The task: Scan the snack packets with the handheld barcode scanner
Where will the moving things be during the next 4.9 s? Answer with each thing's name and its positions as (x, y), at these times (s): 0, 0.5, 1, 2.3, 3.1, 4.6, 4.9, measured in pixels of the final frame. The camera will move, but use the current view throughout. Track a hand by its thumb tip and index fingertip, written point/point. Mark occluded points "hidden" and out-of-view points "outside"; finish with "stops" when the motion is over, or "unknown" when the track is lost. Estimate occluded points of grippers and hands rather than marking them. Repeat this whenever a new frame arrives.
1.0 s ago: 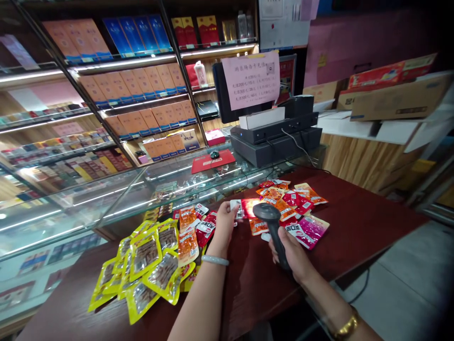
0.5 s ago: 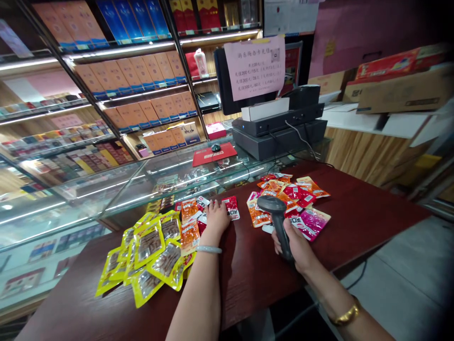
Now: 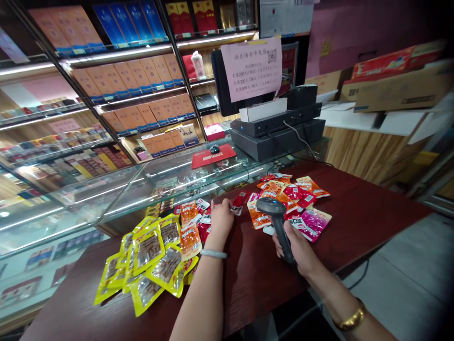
handheld barcode scanner: (277, 221) (280, 219) (278, 222) (274, 223) (276, 225) (250, 200) (250, 200)
red snack packet: (238, 204) (253, 207) (255, 201) hidden hidden hidden hidden
red snack packet: hidden (213, 213) (214, 211) (241, 212) (251, 199) hidden hidden
orange snack packet: (189, 213) (189, 213) (189, 213) (189, 213) (189, 213) (211, 195) (235, 210)
left hand: (235, 211)/(232, 207) (248, 216)/(245, 210) (220, 211)/(212, 207) (241, 214)/(234, 215) (245, 208)/(240, 197) (212, 200)/(215, 202) (221, 211)/(217, 201)
right hand: (285, 221)/(280, 236) (288, 221)/(282, 235) (286, 222)/(282, 238) (282, 224)/(278, 239) (282, 226)/(280, 241) (255, 196)/(256, 207) (254, 196)/(259, 209)

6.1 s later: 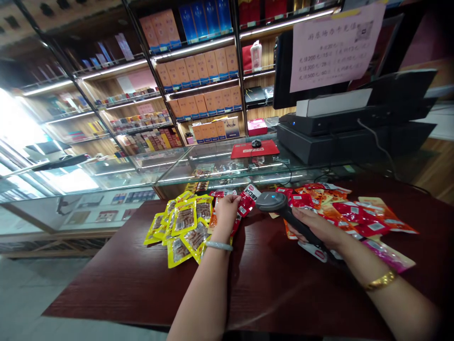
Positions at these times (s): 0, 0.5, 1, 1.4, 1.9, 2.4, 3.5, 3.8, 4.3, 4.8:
handheld barcode scanner: (284, 212) (283, 213) (281, 213) (281, 214) (281, 218) (282, 215) (283, 213) (286, 209) stops
red snack packet: (247, 200) (256, 198) hidden hidden hidden hidden hidden hidden hidden hidden
red snack packet: hidden hidden (234, 227) (234, 227) (236, 210) (268, 216) stops
orange snack packet: hidden hidden hidden hidden hidden hidden (248, 207) (248, 205) (250, 200) (274, 228)
left hand: (239, 198)/(240, 200) (253, 201)/(255, 199) (239, 221)/(231, 207) (239, 217)/(233, 210) (229, 197)/(230, 199) (240, 204)/(237, 200) (246, 210)/(242, 203) (242, 207)/(236, 196) (244, 204)/(241, 203) (243, 213)/(233, 206)

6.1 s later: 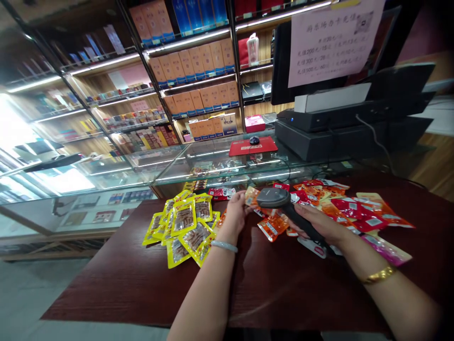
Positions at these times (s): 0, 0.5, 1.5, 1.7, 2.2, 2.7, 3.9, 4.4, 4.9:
red snack packet: (220, 194) (230, 192) (233, 195) (238, 189) (248, 189) (254, 187) hidden hidden hidden
red snack packet: hidden hidden (256, 202) (256, 202) (256, 202) (256, 202) hidden (275, 212) hidden
orange snack packet: (221, 223) (221, 223) (221, 223) (221, 223) (221, 223) (221, 223) (221, 223) (236, 214) (244, 193)
left hand: (249, 193)/(250, 190) (230, 191)/(228, 188) (228, 195)/(226, 196) (237, 186)/(231, 189) (250, 182)/(241, 188) (255, 179)/(251, 183) unknown

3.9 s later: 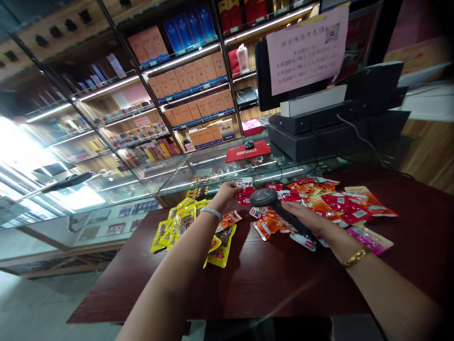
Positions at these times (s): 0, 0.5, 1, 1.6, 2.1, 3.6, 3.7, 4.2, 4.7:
handheld barcode scanner: (276, 205) (275, 206) (276, 206) (276, 206) (276, 205) (249, 224) (246, 224) (247, 225) (253, 208)
orange snack packet: (228, 221) (232, 217) (238, 196) (243, 194) (243, 193) (268, 199) stops
yellow snack packet: hidden hidden hidden hidden hidden (194, 249) (195, 252) (208, 241) (223, 213)
right hand: (280, 202)/(279, 214) (279, 204)/(282, 217) (279, 202)/(279, 213) (280, 203)/(279, 214) (280, 203)/(276, 212) (251, 221)/(258, 232) (247, 221)/(254, 233) (248, 223)/(253, 233) (258, 210)/(261, 219)

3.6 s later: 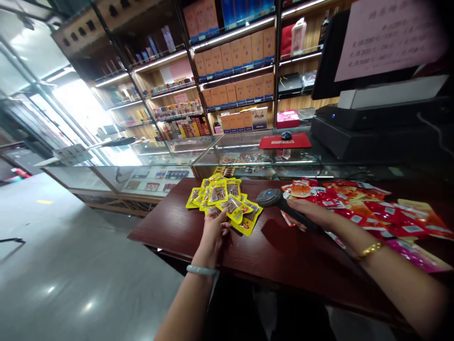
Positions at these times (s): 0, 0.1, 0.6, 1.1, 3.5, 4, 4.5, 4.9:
handheld barcode scanner: (282, 204) (278, 203) (279, 204) (290, 190) (284, 200) (282, 203) (288, 196) (287, 197)
yellow snack packet: (233, 208) (235, 210) (247, 205) (269, 183) (301, 190) stops
yellow snack packet: (217, 192) (217, 192) (217, 192) (217, 192) (218, 193) (248, 187) (270, 178) (283, 186)
left hand: (228, 207)/(220, 210) (226, 207)/(224, 211) (236, 203)/(231, 208) (253, 185)/(247, 190) (219, 195)/(209, 196) (241, 186)/(237, 188) (262, 185)/(261, 186) (236, 190)/(223, 188)
right hand: (286, 201)/(288, 213) (282, 200)/(284, 213) (282, 202)/(282, 213) (296, 192)/(294, 203) (290, 201)/(289, 212) (289, 204)/(287, 214) (294, 197)/(292, 207) (294, 197)/(292, 208)

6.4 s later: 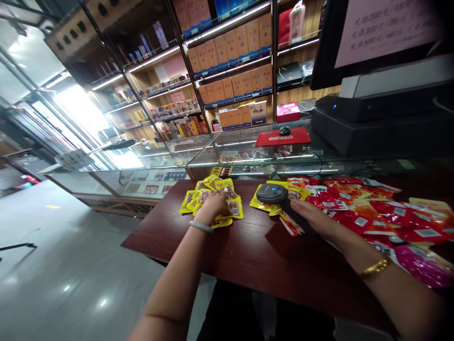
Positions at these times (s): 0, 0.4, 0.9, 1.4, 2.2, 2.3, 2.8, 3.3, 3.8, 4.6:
handheld barcode scanner: (283, 202) (279, 207) (283, 203) (279, 206) (279, 206) (280, 207) (268, 218) (248, 232) (262, 230) (234, 220)
yellow snack packet: (231, 207) (234, 201) (245, 207) (256, 230) (256, 230) (256, 230) (256, 230) (256, 230) (256, 230) hidden
yellow snack packet: (226, 189) (226, 189) (226, 189) (237, 190) (256, 193) (263, 201) (263, 201) (263, 201) hidden hidden
yellow snack packet: (220, 222) (220, 222) (220, 222) (220, 222) (220, 222) (220, 222) (211, 228) (198, 214) (228, 196) (262, 222)
left hand: (231, 214)/(226, 200) (231, 201)/(226, 197) (247, 201)/(240, 197) unknown
right hand: (288, 203)/(288, 213) (286, 208)/(285, 219) (289, 204)/(289, 215) (286, 207)/(287, 219) (287, 208)/(285, 217) (287, 208)/(286, 219) (275, 220)/(276, 231) (252, 235)/(250, 241) (266, 235)/(266, 245) (235, 218)/(238, 230)

